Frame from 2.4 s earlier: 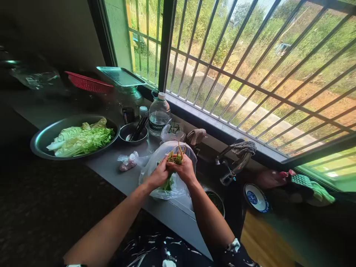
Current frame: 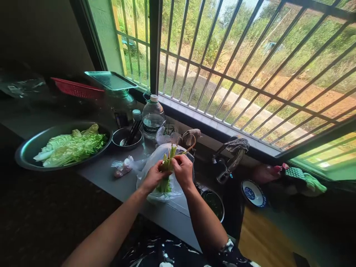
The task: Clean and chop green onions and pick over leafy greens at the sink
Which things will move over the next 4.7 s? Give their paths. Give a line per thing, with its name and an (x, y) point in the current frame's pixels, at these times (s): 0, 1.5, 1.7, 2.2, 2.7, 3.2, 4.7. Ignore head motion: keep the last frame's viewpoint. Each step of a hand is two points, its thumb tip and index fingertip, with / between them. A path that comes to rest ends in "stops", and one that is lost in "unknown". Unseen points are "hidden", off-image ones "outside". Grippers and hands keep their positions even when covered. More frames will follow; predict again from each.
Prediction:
bunch of celery: (166, 172) (163, 176) (164, 176) (166, 179) (165, 180) (161, 176) (163, 177)
left hand: (172, 171)/(169, 164) (162, 168)/(168, 164) (162, 166)/(166, 167) (164, 171)/(167, 165) (166, 176)/(166, 164) (162, 167)/(167, 164) (168, 168)/(167, 165)
right hand: (173, 160)/(172, 162) (164, 166)/(164, 164) (164, 166)/(165, 165) (166, 165)/(167, 165) (166, 163)/(168, 163) (169, 166)/(167, 161) (167, 164)/(167, 163)

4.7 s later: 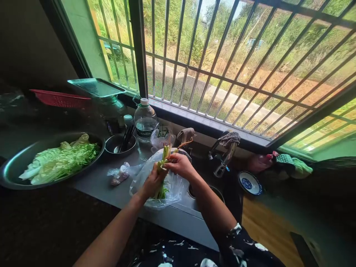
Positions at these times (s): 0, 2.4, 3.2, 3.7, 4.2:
bunch of celery: (161, 178) (166, 172) (168, 166) (167, 173) (161, 176)
right hand: (163, 165)/(164, 164) (196, 128)/(196, 129) (232, 97)/(234, 106) (207, 120)/(208, 123) (166, 147)/(168, 147)

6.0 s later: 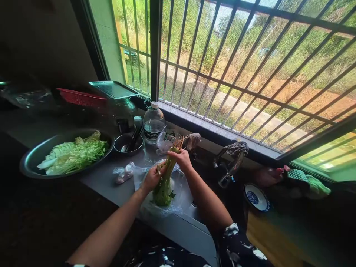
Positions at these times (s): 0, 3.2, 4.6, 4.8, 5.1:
bunch of celery: (165, 180) hidden (238, 234) stops
right hand: (168, 153)/(170, 153) outside (282, 262)/(277, 260) (283, 264)/(279, 263) (288, 266)/(284, 264)

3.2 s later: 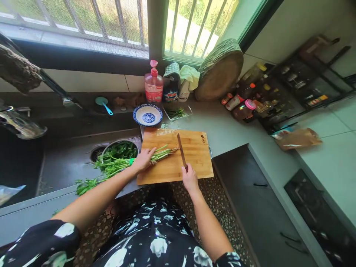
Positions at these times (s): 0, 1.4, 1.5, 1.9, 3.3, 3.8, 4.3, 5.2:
cleaver with reddish-brown handle: (182, 152) (193, 149) stops
right hand: (183, 168)/(183, 166) (170, 153)/(169, 154) (172, 153)/(171, 154) (174, 152)/(173, 152) (176, 152)/(174, 150) (172, 154)/(171, 152) (173, 161)/(171, 160) (171, 157)/(172, 156)

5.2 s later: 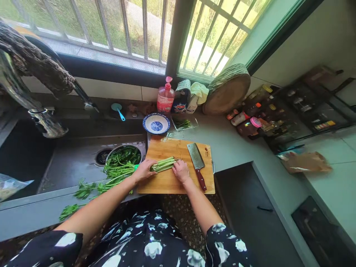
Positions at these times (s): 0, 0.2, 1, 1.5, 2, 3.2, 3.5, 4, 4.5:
bunch of celery: (132, 170) (132, 170) (133, 171) (132, 170) (131, 170) (111, 157) (102, 151) (24, 167) outside
cleaver with reddish-brown handle: (197, 162) (196, 160) (167, 165) (164, 165) (164, 162) (202, 163) stops
right hand: (174, 168)/(175, 166) (195, 168)/(198, 166) (175, 178)/(173, 178) (168, 178)/(168, 177) (167, 176)/(168, 175) (147, 165)/(150, 156) (85, 152)/(98, 135) (18, 179)/(17, 168) (54, 161)/(60, 151)

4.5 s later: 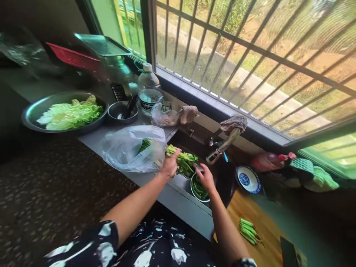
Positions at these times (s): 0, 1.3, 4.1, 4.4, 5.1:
large clear plastic bag: (135, 149) (135, 149) (120, 154) stops
banded bunch of green onions: (151, 153) (151, 153) (132, 155) (129, 142) (125, 145)
left hand: (178, 150)/(175, 150) (145, 150)/(144, 151) (105, 171)/(113, 164) (117, 148)/(124, 139) (112, 139)/(128, 134)
right hand: (197, 171)/(198, 165) (178, 166)/(175, 166) (132, 151)/(128, 145) (120, 141)/(117, 138) (121, 121)/(125, 122)

